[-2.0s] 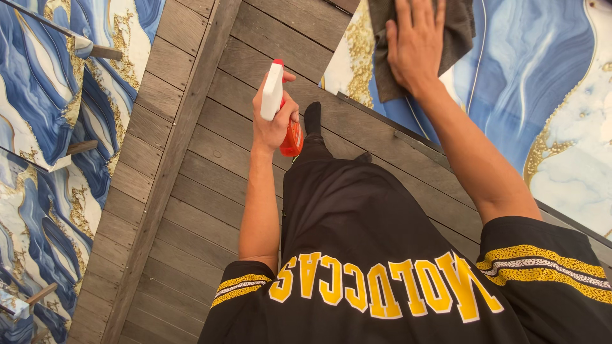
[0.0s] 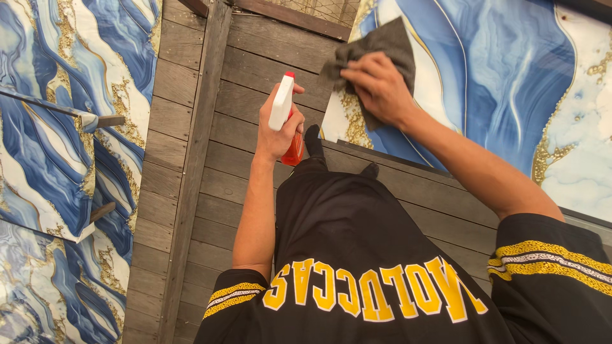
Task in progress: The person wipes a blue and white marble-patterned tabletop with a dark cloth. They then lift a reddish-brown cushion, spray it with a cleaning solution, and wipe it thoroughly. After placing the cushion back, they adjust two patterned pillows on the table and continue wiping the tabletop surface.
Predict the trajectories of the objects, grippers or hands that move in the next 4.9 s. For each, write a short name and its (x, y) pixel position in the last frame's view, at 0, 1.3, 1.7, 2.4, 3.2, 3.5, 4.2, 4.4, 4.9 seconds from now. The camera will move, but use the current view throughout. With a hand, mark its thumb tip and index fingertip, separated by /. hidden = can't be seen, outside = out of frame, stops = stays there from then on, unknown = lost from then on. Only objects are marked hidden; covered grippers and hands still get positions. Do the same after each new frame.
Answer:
dark gray cloth: (375, 67) (484, 2) (606, 51) outside (544, 106) (470, 144) (498, 104) (506, 92) (401, 58)
red spray bottle with white trigger head: (287, 119) (366, 65) (455, 88) (482, 155) (405, 230) (409, 246) (402, 223) (399, 197) (377, 155)
left hand: (298, 114)/(302, 92) (384, 58)/(396, 24) (476, 79)/(491, 43) (503, 150)/(505, 120) (420, 223)/(427, 200) (424, 240)/(435, 217) (419, 217)/(427, 192) (416, 190)/(423, 163) (392, 144)/(396, 115)
right hand: (358, 86)/(347, 73) outside (581, 61)/(587, 22) outside unknown

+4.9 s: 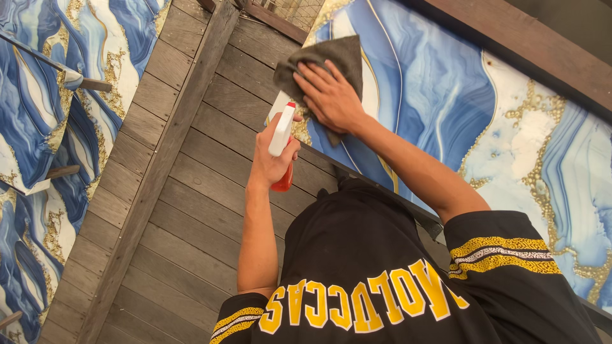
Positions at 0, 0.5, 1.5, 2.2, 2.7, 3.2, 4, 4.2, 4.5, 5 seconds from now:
dark gray cloth: (323, 81) (359, 43) (329, 105) (340, 107) (335, 118) (369, 87) (404, 149) (515, 138) (509, 112) (566, 195)
red spray bottle with white trigger head: (282, 146) (275, 143) (274, 152) (282, 171) (293, 205) (305, 219) (356, 216) (376, 219) (399, 207) (421, 191)
left hand: (295, 141)/(301, 119) (284, 131)/(287, 111) (284, 143)/(286, 120) (291, 162)/(292, 141) (303, 196)/(305, 176) (317, 209)/(320, 191) (366, 207)/(369, 185) (384, 208)/(389, 187) (409, 197)/(413, 175) (443, 188)/(446, 173)
right hand: (309, 97)/(299, 70) (329, 50)/(330, 16) (319, 131)/(300, 111) (334, 126)/(312, 114) (318, 133)/(303, 109) (336, 93)/(331, 62) (396, 163)/(383, 141) (496, 143)/(498, 117) (472, 112)/(486, 83) (558, 195)/(572, 177)

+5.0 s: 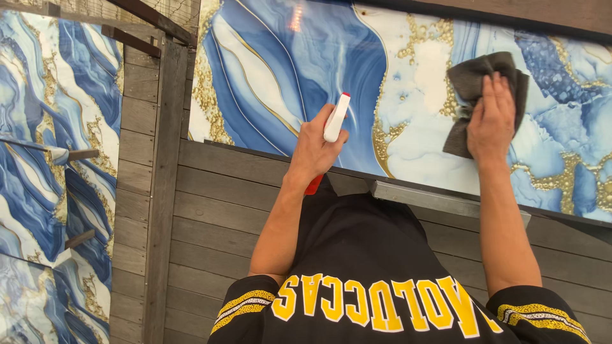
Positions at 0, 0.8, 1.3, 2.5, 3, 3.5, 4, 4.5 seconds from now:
dark gray cloth: (486, 98) outside outside outside outside (594, 106) (332, 68) (513, 94)
red spray bottle with white trigger head: (325, 141) (366, 158) (445, 188) (573, 179) (527, 165) (381, 153) (288, 140) (256, 132)
left hand: (343, 131)/(341, 116) (388, 162)/(389, 146) (472, 191)/(477, 174) (603, 186)/outside (552, 172)/(567, 149) (402, 149)/(407, 126) (307, 136)/(313, 112) (272, 129)/(281, 106)

